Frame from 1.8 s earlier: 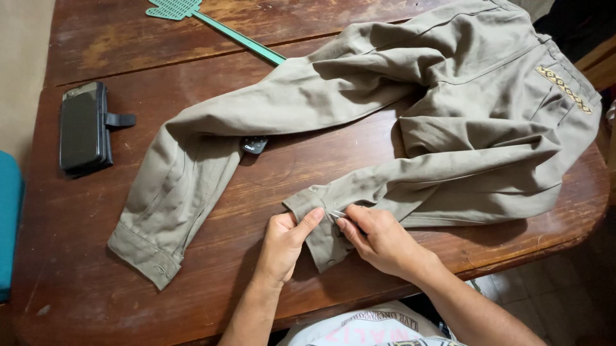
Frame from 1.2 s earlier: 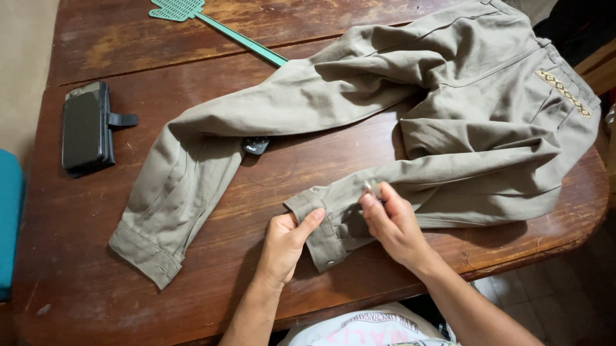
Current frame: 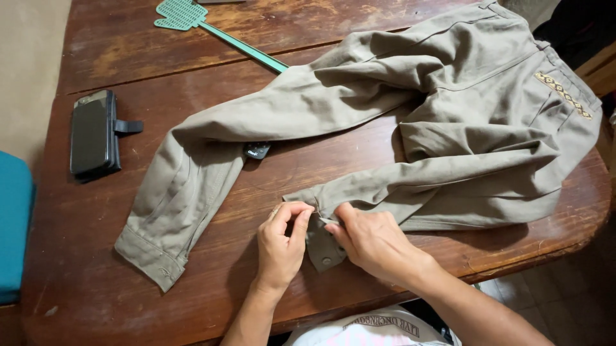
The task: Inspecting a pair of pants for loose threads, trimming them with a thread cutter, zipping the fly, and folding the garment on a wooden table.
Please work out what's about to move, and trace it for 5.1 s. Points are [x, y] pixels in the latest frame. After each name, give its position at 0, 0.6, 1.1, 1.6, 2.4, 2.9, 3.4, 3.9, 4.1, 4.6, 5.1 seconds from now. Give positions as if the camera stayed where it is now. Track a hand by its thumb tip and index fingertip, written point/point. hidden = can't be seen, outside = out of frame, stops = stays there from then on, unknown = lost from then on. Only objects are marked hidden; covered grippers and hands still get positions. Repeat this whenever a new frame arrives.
small thread cutter snips: [332, 222] [327, 222] [325, 219] [326, 218] [366, 208] [340, 203] [337, 207] [350, 198] [357, 204] [337, 210] [333, 211]
left hand: [307, 212]/[310, 211] [296, 207]/[302, 208] [296, 207]/[301, 208] [295, 208]/[300, 209] [277, 227]/[279, 225] [313, 206]/[307, 206] [316, 212]/[312, 211] [311, 210]/[308, 210] [312, 209]/[307, 210] [326, 209]/[316, 211] [324, 211]/[313, 213]
right hand: [330, 227]/[347, 226] [326, 228]/[337, 220] [325, 226]/[334, 219] [325, 224]/[334, 220] [355, 212]/[364, 214] [331, 207]/[321, 209] [327, 210]/[327, 212] [339, 202]/[333, 202] [343, 204]/[339, 208] [338, 217]/[340, 212] [334, 216]/[338, 217]

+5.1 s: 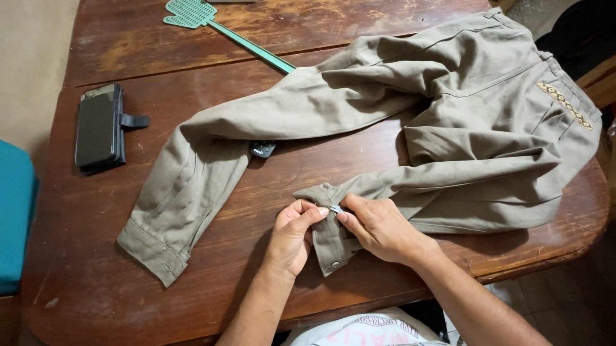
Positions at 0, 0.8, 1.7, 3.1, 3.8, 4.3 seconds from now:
small thread cutter snips: [340, 210] [400, 201] hidden [477, 239] [487, 243] [489, 240]
left hand: [330, 210]/[319, 211] [308, 209]/[301, 210] [298, 207]/[294, 214] outside [281, 267]/[276, 239] [308, 251]/[304, 235]
right hand: [341, 215]/[344, 216] [404, 210]/[389, 213] [457, 234]/[439, 231] [467, 236]/[449, 240] [484, 242]/[457, 244] [481, 241]/[458, 245]

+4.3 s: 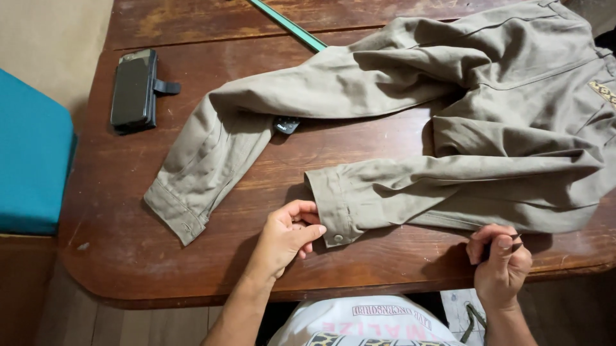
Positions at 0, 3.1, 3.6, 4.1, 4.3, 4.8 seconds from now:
khaki pants: [458, 119] [382, 123] [370, 132] [383, 142] [386, 138] [389, 143]
small thread cutter snips: [513, 238] [443, 25] [424, 196] [426, 246] stops
right hand: [505, 238]/[478, 240] [445, 35]/[448, 29] [412, 201]/[412, 177] [422, 230]/[406, 219] stops

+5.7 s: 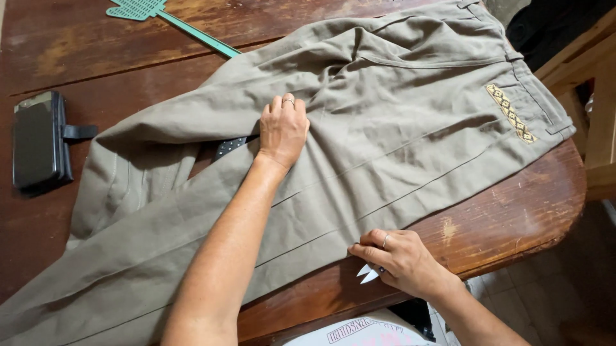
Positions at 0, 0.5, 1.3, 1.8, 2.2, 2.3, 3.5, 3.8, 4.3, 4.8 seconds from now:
khaki pants: [333, 154] [334, 154] [333, 154] [333, 153] [330, 153] [329, 155] [353, 119] [354, 114] [371, 132] [355, 133]
small thread cutter snips: [372, 272] [371, 270] [354, 271] [357, 272] [359, 263] [351, 249] [487, 186] [474, 199] [471, 248] [475, 233]
left hand: [299, 112]/[298, 113] [299, 112]/[298, 115] [301, 108]/[296, 109] [293, 111]/[294, 110] [302, 111]/[296, 111] [297, 111]/[299, 111] [418, 127]/[397, 96] [390, 165]/[378, 130] [344, 169]/[325, 168] [431, 138]/[428, 132]
right hand: [375, 254]/[352, 248] [366, 249]/[347, 245] [363, 258]/[341, 245] [373, 271]/[341, 248] [368, 265]/[340, 244] [358, 256]/[343, 220] [476, 193]/[479, 174] [468, 206]/[471, 184] [465, 245]/[459, 234] [483, 233]/[480, 230]

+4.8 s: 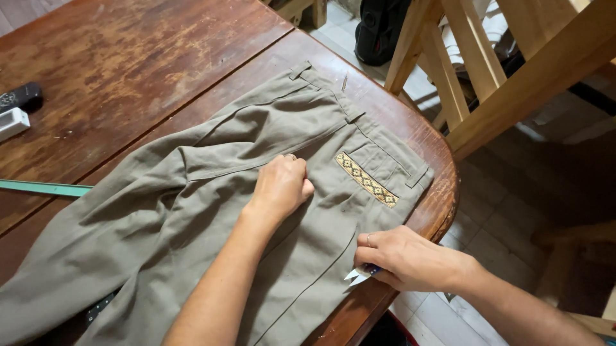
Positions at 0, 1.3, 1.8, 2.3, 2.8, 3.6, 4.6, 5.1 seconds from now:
khaki pants: [212, 229] [223, 221] [223, 221] [223, 221] [223, 221] [223, 223] [238, 227] [240, 220]
small thread cutter snips: [363, 273] [363, 164] [363, 165] [385, 165] [382, 194] [289, 203] [270, 242] [274, 233]
left hand: [302, 181]/[297, 178] [365, 237]/[336, 186] [367, 258]/[331, 183] [365, 262]/[330, 183] [363, 262]/[333, 184] [179, 125]/[176, 128] [232, 118]/[214, 132] [228, 103]/[215, 118]
right hand: [371, 268]/[365, 269] [357, 169]/[367, 163] [352, 165]/[375, 166] [373, 168]/[378, 160] [380, 200]/[373, 177] [286, 210]/[275, 194] [262, 249]/[265, 226] [274, 232]/[276, 223]

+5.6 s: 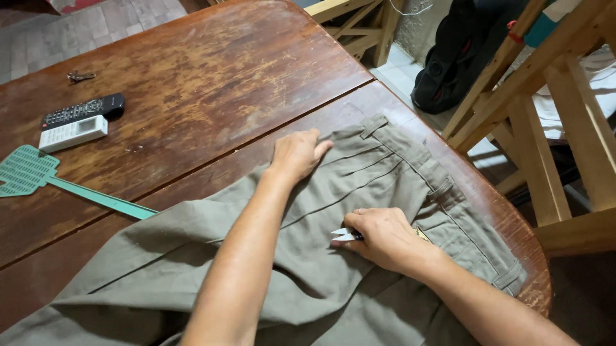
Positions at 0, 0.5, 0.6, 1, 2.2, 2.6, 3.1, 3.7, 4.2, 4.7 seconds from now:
khaki pants: [294, 274] [298, 267] [300, 267] [298, 266] [297, 265] [298, 266] [298, 266] [291, 274] [293, 294] [281, 303]
small thread cutter snips: [348, 235] [345, 239] [346, 239] [345, 237] [343, 238] [343, 239] [344, 238] [343, 241] [386, 227] [442, 165]
left hand: [331, 141]/[312, 145] [322, 127]/[308, 136] [323, 129]/[309, 138] [323, 121]/[308, 139] [322, 121]/[305, 138] [324, 131]/[305, 139] [326, 132]/[298, 135] [302, 152]/[292, 144] [255, 280]/[240, 259] [193, 279]/[195, 266]
right hand: [340, 248]/[353, 234] [335, 255]/[354, 236] [333, 255]/[355, 236] [334, 257]/[337, 200] [331, 255]/[324, 212] [331, 254]/[325, 212] [333, 255]/[324, 215] [333, 258]/[323, 216] [387, 232]/[369, 220] [427, 166]/[429, 167]

